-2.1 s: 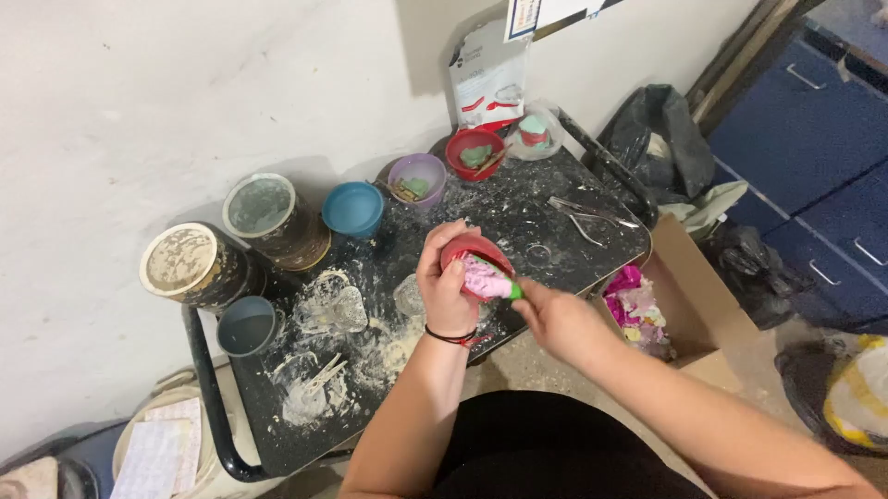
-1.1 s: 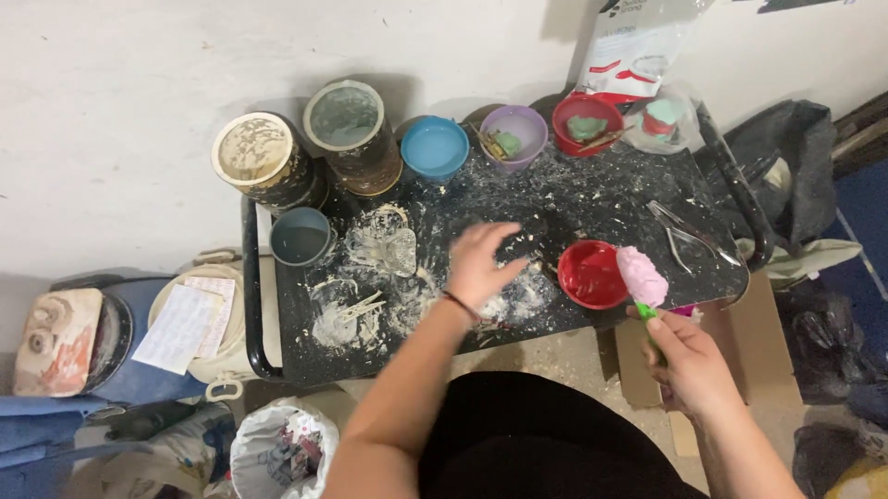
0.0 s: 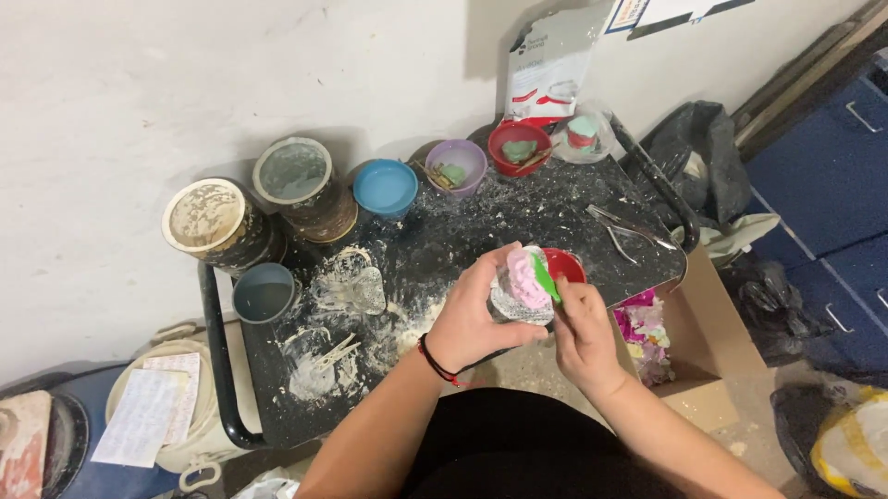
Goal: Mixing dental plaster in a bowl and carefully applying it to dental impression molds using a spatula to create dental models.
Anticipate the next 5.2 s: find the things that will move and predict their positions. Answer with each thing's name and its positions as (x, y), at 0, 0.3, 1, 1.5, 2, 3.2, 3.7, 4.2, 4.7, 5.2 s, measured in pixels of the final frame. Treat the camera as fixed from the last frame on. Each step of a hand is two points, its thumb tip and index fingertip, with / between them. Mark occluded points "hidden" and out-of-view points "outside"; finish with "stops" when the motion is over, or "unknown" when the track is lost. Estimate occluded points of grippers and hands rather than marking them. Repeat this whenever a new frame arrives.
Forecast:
green spatula: (547, 281) (548, 298) (580, 293) (552, 305) (531, 288) (503, 314) (532, 271) stops
perforated metal impression tray: (519, 291) (501, 281) (503, 296) (501, 286) (504, 291) (378, 308) (368, 318) (373, 316) (383, 312) (385, 313)
green and yellow dental model on brass articulator: (520, 151) (520, 151) (520, 151) (520, 151) (520, 151) (520, 151) (520, 151) (520, 151) (515, 149) (517, 130)
left hand: (545, 340)/(514, 253) (524, 330)/(488, 246) (515, 346)/(486, 257) (530, 328)/(490, 246) (527, 334)/(499, 252) (409, 342)/(373, 277) (398, 350)/(366, 296) (403, 345)/(362, 305) (411, 336)/(365, 307) (414, 337)/(368, 306)
right hand: (559, 314)/(557, 279) (565, 325)/(557, 298) (603, 319)/(591, 291) (590, 324)/(564, 301) (545, 314)/(536, 284) (521, 334)/(516, 307) (543, 238)/(540, 233) (397, 187)/(409, 150) (517, 140)/(545, 163) (526, 108)/(550, 120)

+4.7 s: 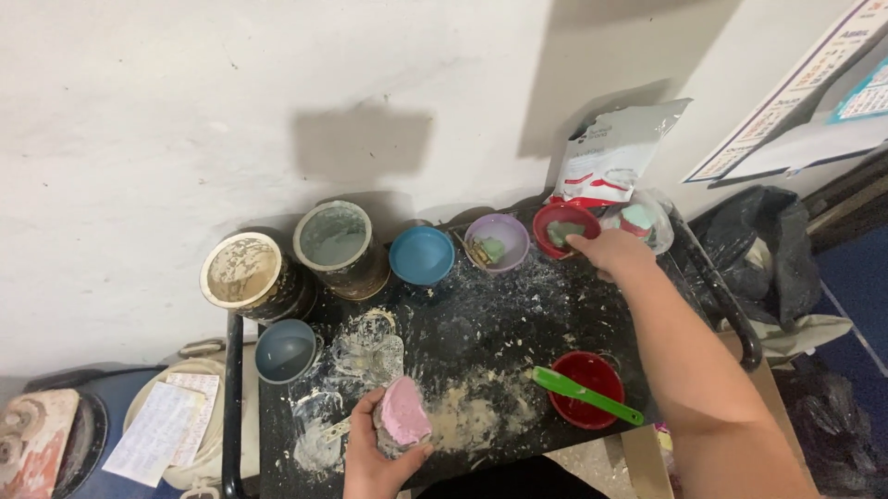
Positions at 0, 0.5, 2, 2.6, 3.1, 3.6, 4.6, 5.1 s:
perforated metal impression tray: (402, 416) (404, 418) (391, 436) (392, 429) (403, 403) (420, 380) (430, 417) (435, 436)
green and yellow dental model on brass articulator: (565, 233) (570, 213) (575, 208) (594, 217) (551, 324) (506, 343) (520, 373) (523, 382)
left hand: (428, 442)/(385, 393) (431, 444)/(388, 394) (418, 464)/(379, 406) (416, 455)/(384, 396) (423, 445)/(392, 376) (437, 434)/(417, 345) (450, 466)/(433, 371) (450, 473)/(440, 389)
right hand: (569, 235)/(597, 260) (583, 200)/(608, 215) (569, 217)/(580, 211) (602, 239)/(592, 215) (560, 362)/(548, 311) (512, 390)/(521, 326) (510, 429)/(515, 362) (528, 437)/(543, 373)

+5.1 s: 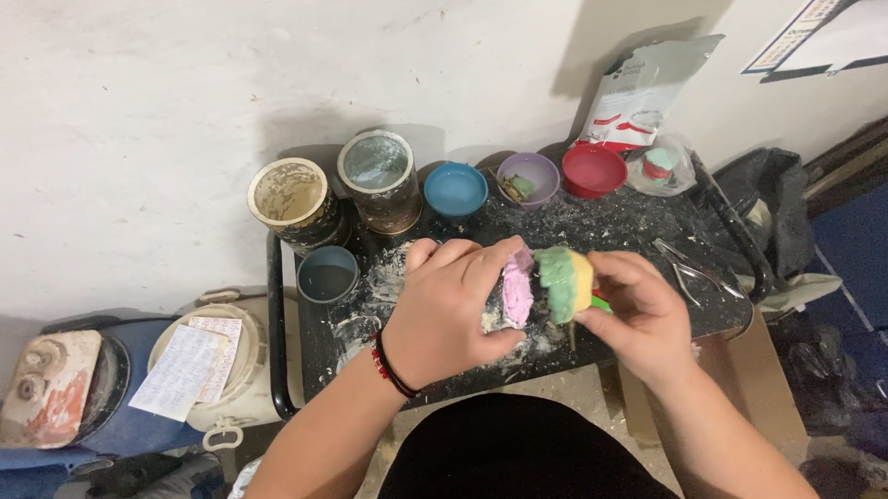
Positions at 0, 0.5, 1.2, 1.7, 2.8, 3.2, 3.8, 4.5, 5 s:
perforated metal impression tray: (511, 291) (524, 297) (522, 299) (541, 267) (556, 246) (561, 253) (534, 229) (534, 327) (492, 336)
green and yellow dental model on brass articulator: (563, 284) (550, 292) (549, 294) (564, 277) (568, 266) (579, 276) (549, 248) (582, 329) (540, 347)
left hand: (520, 328)/(520, 243) (529, 333)/(545, 249) (529, 336)/(551, 249) (555, 356)/(543, 211) (583, 280)/(547, 224) (576, 277)/(548, 239) (556, 252)/(522, 212) (529, 348)/(518, 312) (510, 380)/(473, 307)
right hand: (578, 316)/(595, 256) (559, 326)/(579, 273) (554, 325)/(574, 278) (577, 308)/(593, 277) (583, 287)/(596, 274) (607, 318)/(726, 242) (546, 326)/(634, 255) (671, 443)/(771, 237) (604, 397)/(716, 272)

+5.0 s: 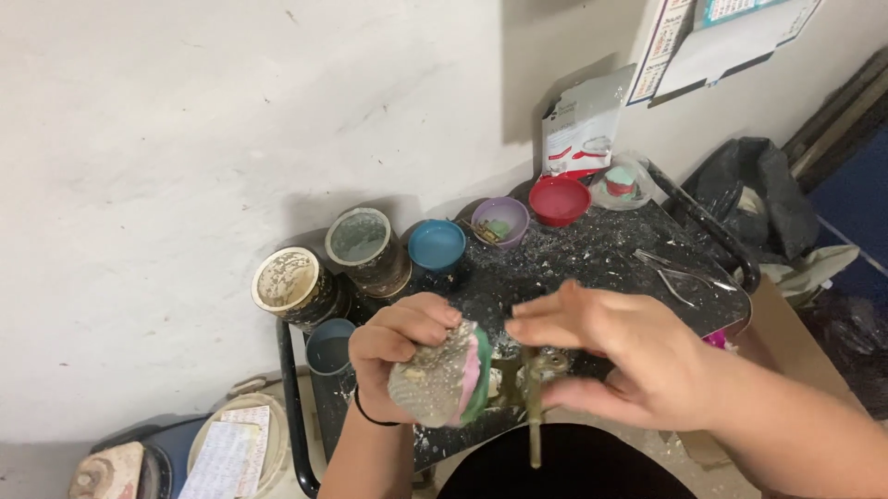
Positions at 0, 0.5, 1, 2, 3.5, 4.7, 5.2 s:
perforated metal impression tray: (436, 376) (480, 336) (486, 339) (482, 355) (488, 343) (495, 278) (502, 261)
green and yellow dental model on brass articulator: (480, 377) (506, 361) (508, 369) (510, 383) (516, 373) (510, 303) (520, 275)
left hand: (462, 412)/(411, 353) (489, 342)/(474, 327) (504, 343)/(479, 331) (469, 349)/(469, 355) (458, 350)/(483, 343) (509, 321)/(468, 271) (508, 320)/(480, 252)
right hand: (544, 412)/(571, 287) (565, 427)/(580, 293) (587, 421)/(533, 363) (676, 440)/(562, 319) (704, 425)/(619, 254) (538, 413)/(608, 300) (499, 413)/(466, 360)

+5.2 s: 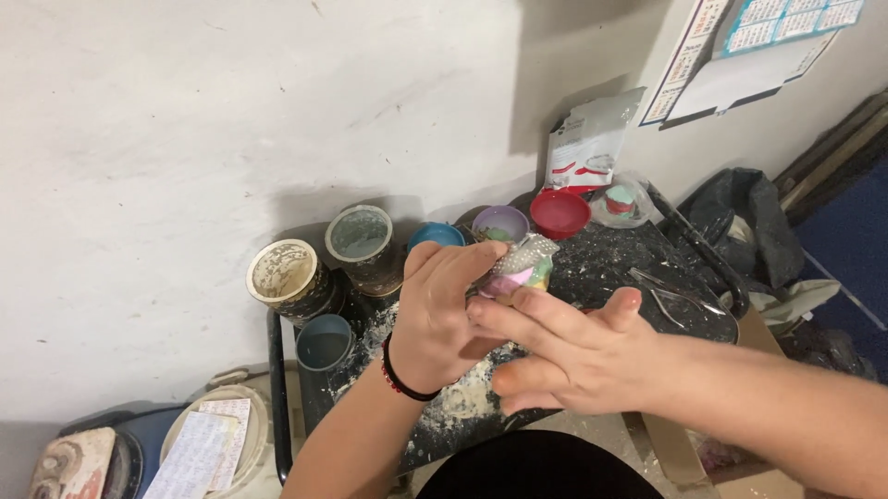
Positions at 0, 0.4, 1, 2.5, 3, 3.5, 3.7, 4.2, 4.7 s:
perforated metal impression tray: (519, 262) (521, 258) (527, 274) (535, 294) (525, 291) (530, 306) (529, 310) (522, 311) (515, 299)
green and yellow dental model on brass articulator: (536, 277) (541, 275) (545, 294) (525, 325) (539, 317) (541, 335) (538, 340) (539, 336) (534, 319)
left hand: (521, 321)/(497, 252) (524, 303)/(492, 244) (529, 308)/(504, 268) (537, 317)/(475, 286) (526, 326)/(463, 290) (530, 330)/(479, 304) (529, 336)/(471, 307) (528, 342)/(465, 304) (517, 325)/(461, 310)
right hand: (501, 415)/(473, 359) (527, 376)/(480, 350) (562, 426)/(551, 336) (547, 407)/(553, 375) (611, 462)/(550, 334) (552, 420)/(574, 376) (562, 440)/(580, 369) (609, 445)/(669, 307) (514, 414)/(568, 314)

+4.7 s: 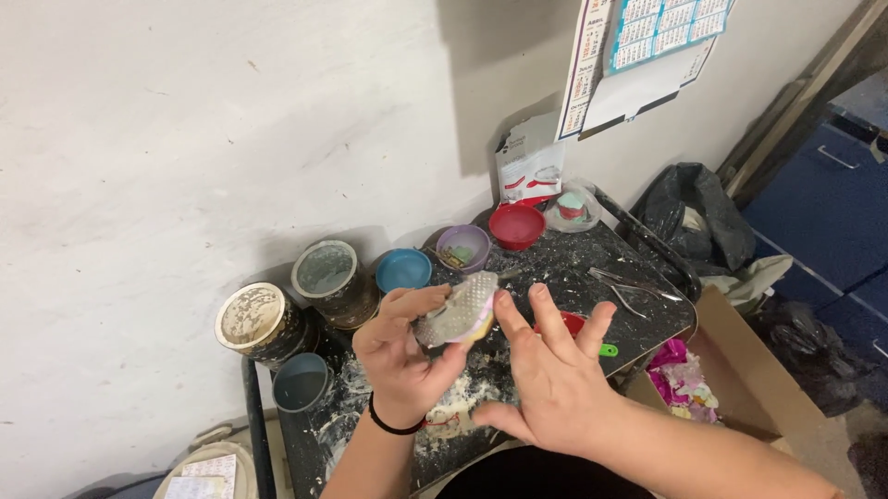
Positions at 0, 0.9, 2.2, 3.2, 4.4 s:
perforated metal impression tray: (458, 310) (451, 291) (467, 279) (476, 283) (466, 291)
green and yellow dental model on brass articulator: (477, 327) (466, 310) (472, 304) (469, 313) (475, 316)
left hand: (467, 335)/(405, 328) (459, 322)/(402, 306) (467, 317)/(458, 296) (486, 313)/(452, 271) (479, 330)/(408, 307)
right hand: (473, 422)/(510, 319) (493, 411)/(486, 308) (483, 443)/(466, 383) (498, 368)/(474, 330) (546, 406)/(568, 300)

